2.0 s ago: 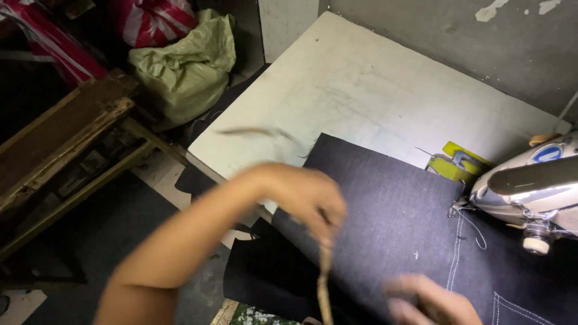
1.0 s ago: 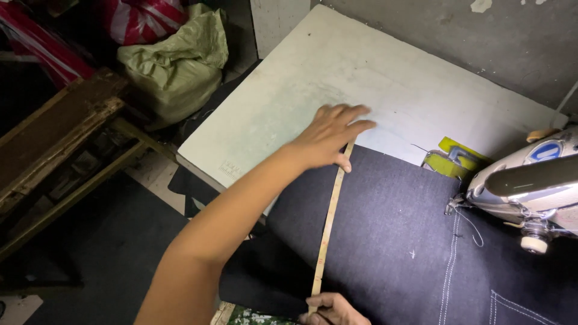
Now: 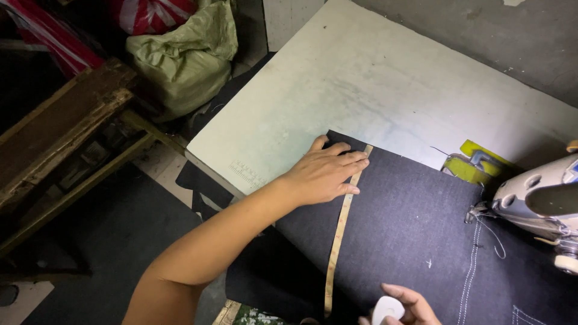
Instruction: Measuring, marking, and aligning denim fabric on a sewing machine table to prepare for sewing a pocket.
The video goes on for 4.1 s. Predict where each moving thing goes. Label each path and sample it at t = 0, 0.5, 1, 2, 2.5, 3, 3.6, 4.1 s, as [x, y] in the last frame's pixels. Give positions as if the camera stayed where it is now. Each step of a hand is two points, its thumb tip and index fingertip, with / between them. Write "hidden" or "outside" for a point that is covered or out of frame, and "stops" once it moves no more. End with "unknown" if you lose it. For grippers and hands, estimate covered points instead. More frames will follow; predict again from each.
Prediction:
white tailor's chalk: [387, 311] [403, 290] [387, 238] [348, 220] [373, 228] [355, 219] [334, 213] [357, 215]
left hand: [358, 189]/[366, 160] [357, 189]/[366, 161] [349, 203]/[365, 161] [341, 210]/[363, 160] [341, 211]/[365, 160] [341, 212]/[364, 160] [342, 203]/[364, 161] [343, 208]/[365, 160]
right hand: [384, 317]/[385, 289] [402, 300]/[401, 268] [385, 248]/[387, 227] [348, 223]/[339, 208] [369, 235]/[365, 214] [352, 228]/[348, 207] [335, 218]/[326, 201] [356, 224]/[351, 201]

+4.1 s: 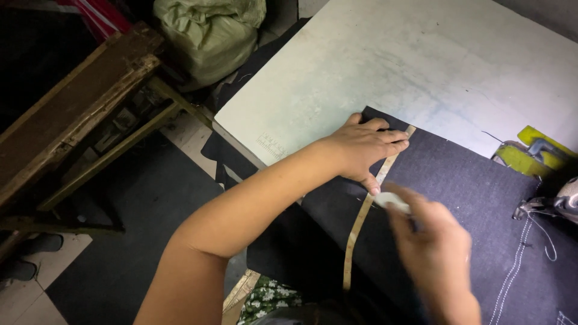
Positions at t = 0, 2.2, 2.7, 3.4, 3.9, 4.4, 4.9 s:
tan measuring tape: [362, 215] [275, 193] [284, 198] [300, 221] [285, 237] stops
white tailor's chalk: [391, 201] hidden hidden hidden outside stops
large dark denim panel: [490, 255] [422, 212] [439, 216] [442, 221] [446, 221] [451, 220] [451, 220]
left hand: [377, 193]/[407, 142] [355, 141]/[357, 115] [311, 174]/[304, 156] [404, 176]/[414, 151] unknown
right hand: [394, 212]/[391, 186] outside unknown

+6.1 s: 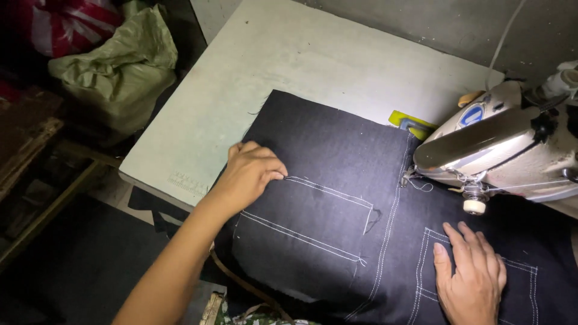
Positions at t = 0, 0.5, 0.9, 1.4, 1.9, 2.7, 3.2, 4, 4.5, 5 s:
large dark denim panel: [388, 226] [392, 216] [392, 216] [392, 216] [392, 216] [392, 216] [396, 231] [414, 222] [419, 224] [424, 223]
denim pocket piece: [303, 237] [302, 240] [304, 237] [299, 234] [299, 234] [290, 225] [293, 230] [321, 221] [315, 230] [322, 224]
left hand: [282, 174]/[284, 179] [366, 205]/[364, 205] [364, 200]/[363, 186] [359, 196]/[364, 172] [356, 194]/[360, 175] [359, 225]/[362, 206] [361, 248]/[365, 217] [390, 232]/[392, 198] [380, 230]/[390, 211] [386, 238]/[394, 210]
right hand: [436, 249]/[447, 226] [375, 223]/[379, 213] [357, 211]/[380, 199] [348, 244]/[361, 244] [339, 259]/[340, 241] [390, 276]/[395, 248] unknown

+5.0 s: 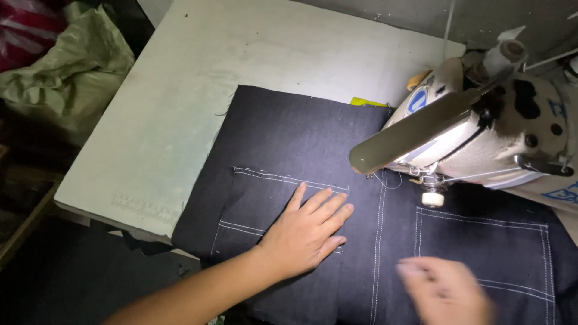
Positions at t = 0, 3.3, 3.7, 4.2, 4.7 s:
large dark denim panel: [379, 221] [393, 223] [396, 249] stops
denim pocket piece: [275, 233] [290, 216] stops
white sewing thread: [392, 182] hidden hidden [390, 253] [381, 210]
left hand: [344, 240]/[349, 209] [375, 182]/[374, 168] [461, 199]/[400, 162] [365, 294]/[363, 291] [411, 189]/[405, 203]
right hand: [407, 269]/[406, 263] [503, 283]/[524, 267] [421, 284]/[424, 270] [408, 248]/[395, 218] [371, 263]/[349, 250]

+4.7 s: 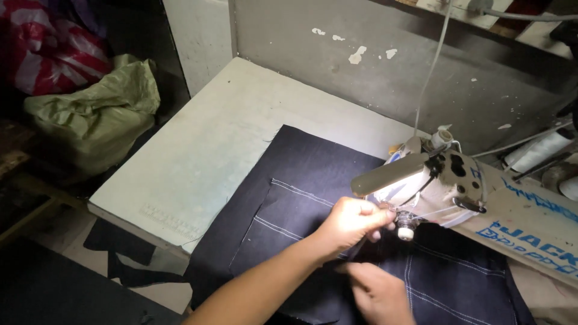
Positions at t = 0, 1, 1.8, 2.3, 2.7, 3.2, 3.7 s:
metal scissors: hidden hidden [503, 322] [503, 322] [497, 313] [488, 299] outside
white sewing thread: [368, 239] [420, 286] [349, 259] [349, 248] [348, 245] [349, 230] [347, 239]
left hand: [391, 215]/[387, 226] [373, 262]/[399, 256] [337, 260]/[341, 258] [341, 261]/[345, 261] [342, 263]/[345, 263] [339, 254]/[344, 254] [351, 257]/[341, 274]
right hand: [359, 282]/[341, 268] outside outside outside [504, 320]/[498, 293] [473, 305]/[467, 298] [356, 273]/[365, 277]

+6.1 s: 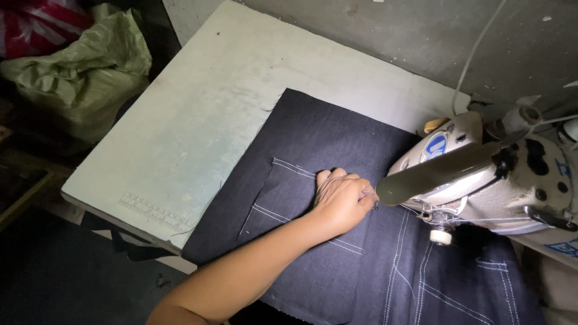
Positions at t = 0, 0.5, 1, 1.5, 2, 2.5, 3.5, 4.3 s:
left hand: [369, 198]/[368, 202] [369, 196]/[369, 205] [372, 198]/[361, 209] [371, 197]/[367, 204] [370, 197]/[358, 209] [374, 198]/[360, 208] [377, 196]/[361, 209] [367, 186]/[369, 199]

